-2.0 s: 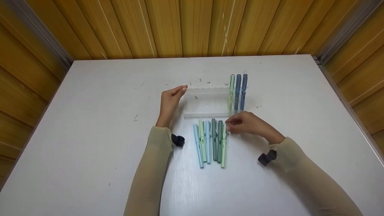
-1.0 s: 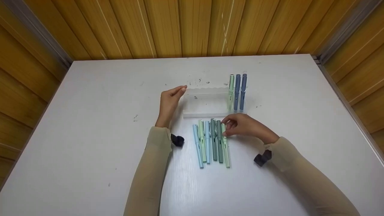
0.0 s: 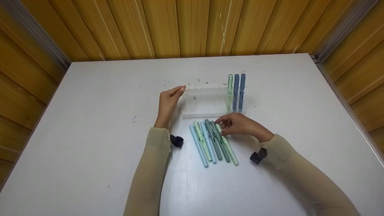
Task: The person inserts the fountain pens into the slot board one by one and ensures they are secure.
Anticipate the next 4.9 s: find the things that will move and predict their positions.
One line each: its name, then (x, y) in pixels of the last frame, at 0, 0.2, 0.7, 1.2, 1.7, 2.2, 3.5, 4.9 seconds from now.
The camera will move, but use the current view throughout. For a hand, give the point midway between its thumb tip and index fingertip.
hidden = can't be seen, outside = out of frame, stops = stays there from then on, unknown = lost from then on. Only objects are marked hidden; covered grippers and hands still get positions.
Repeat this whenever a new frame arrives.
light green fountain pen: (227, 144) (227, 141) (227, 139) (228, 139) (228, 132) (225, 126) (226, 100) (226, 95)
right hand: (221, 131) (221, 130) (220, 128) (221, 127) (222, 121) (221, 113) (229, 86) (231, 84)

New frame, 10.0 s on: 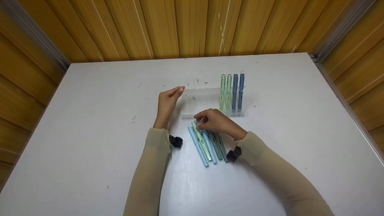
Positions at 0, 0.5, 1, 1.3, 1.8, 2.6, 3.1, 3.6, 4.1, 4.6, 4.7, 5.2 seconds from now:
light green fountain pen: (202, 141) (202, 141) (202, 141) (203, 141) (203, 135) (205, 124) (210, 114) (213, 103) (216, 95) stops
right hand: (198, 125) (197, 128) (196, 129) (195, 129) (195, 122) (201, 108) (207, 98) (213, 88) (219, 81) stops

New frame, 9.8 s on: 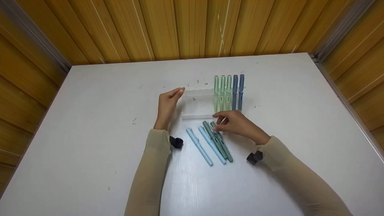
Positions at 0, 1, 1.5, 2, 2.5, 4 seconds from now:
dark green fountain pen: (222, 142) (222, 142) (225, 143) (225, 140) (222, 132) (214, 103)
right hand: (216, 125) (215, 131) (217, 131) (218, 128) (217, 118) (216, 89)

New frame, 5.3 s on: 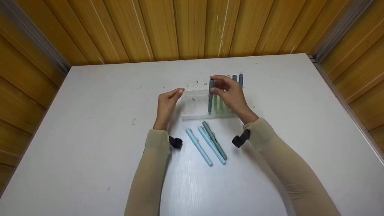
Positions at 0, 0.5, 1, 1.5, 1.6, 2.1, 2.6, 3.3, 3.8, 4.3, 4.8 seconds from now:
right hand: (214, 86) (213, 87) (213, 87) (212, 86) (213, 86) (211, 85) (212, 84) (214, 87) (213, 101) (212, 117) (212, 125)

